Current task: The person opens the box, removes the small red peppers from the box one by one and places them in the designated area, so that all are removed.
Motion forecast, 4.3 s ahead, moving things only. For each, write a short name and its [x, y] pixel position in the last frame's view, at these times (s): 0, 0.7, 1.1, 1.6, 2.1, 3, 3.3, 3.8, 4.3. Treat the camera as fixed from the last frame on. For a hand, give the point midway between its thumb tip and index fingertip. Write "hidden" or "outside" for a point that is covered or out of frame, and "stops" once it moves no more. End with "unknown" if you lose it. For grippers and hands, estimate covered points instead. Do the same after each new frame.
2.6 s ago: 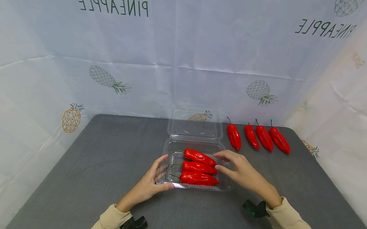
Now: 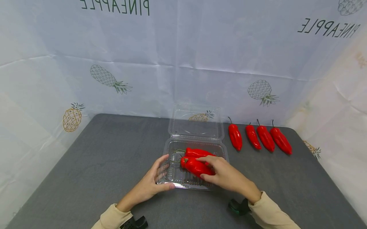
red pepper: [196, 167] [211, 164] [219, 163] [230, 163] [238, 164] [242, 163] [242, 165] stops
right hand: [199, 171] [208, 162] [217, 160] [230, 159] [238, 158] [244, 159] [244, 161] [244, 162] [245, 165]

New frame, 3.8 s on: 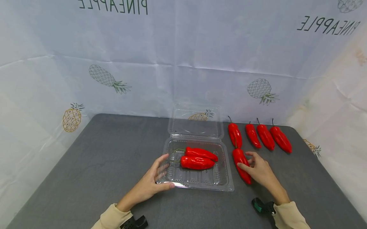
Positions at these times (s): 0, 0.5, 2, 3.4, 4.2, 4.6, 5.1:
right hand: [244, 161] [244, 164] [242, 159] [213, 162] [198, 166] [196, 166] [194, 168]

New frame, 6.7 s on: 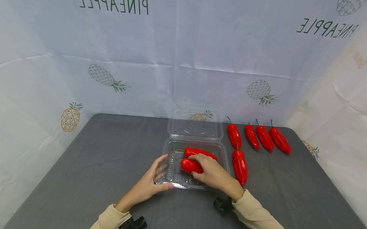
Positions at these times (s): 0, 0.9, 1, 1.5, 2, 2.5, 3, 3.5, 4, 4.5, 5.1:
red pepper: [193, 167] [205, 157] [207, 157] [216, 153] [228, 153] [241, 153] [252, 153] [256, 155] [256, 160] [257, 162] [258, 164]
right hand: [191, 169] [202, 158] [204, 157] [214, 153] [228, 150] [242, 149] [252, 147] [256, 149] [258, 152] [259, 155] [259, 157]

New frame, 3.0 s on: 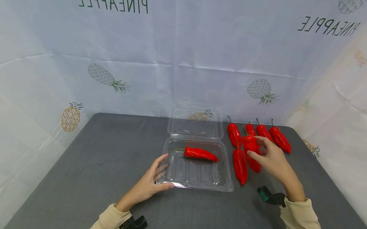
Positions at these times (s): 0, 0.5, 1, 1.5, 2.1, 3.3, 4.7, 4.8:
red pepper: [252, 153] [256, 155] [257, 159] [258, 161] [259, 164] stops
right hand: [252, 146] [256, 148] [258, 152] [259, 154] [259, 156] [257, 151] [220, 156] [217, 157]

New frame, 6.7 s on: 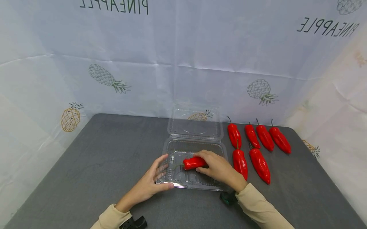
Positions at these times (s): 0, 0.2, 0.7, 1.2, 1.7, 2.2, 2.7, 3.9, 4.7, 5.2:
red pepper: [197, 163] [196, 164] [197, 161] [204, 153] [212, 150] [223, 149] [237, 147] [262, 148] [279, 154] [281, 161]
right hand: [195, 165] [194, 167] [195, 163] [201, 156] [210, 152] [222, 152] [236, 148] [262, 146] [279, 150] [281, 156]

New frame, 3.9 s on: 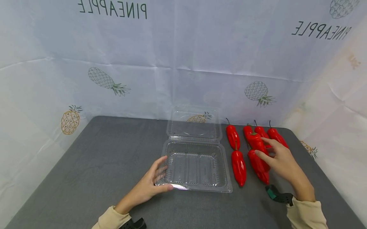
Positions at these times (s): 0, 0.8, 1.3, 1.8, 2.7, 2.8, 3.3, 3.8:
red pepper: [260, 148] [276, 155] [279, 161] [280, 166] [279, 169] stops
right hand: [260, 146] [276, 150] [279, 156] [282, 161] [279, 165] stops

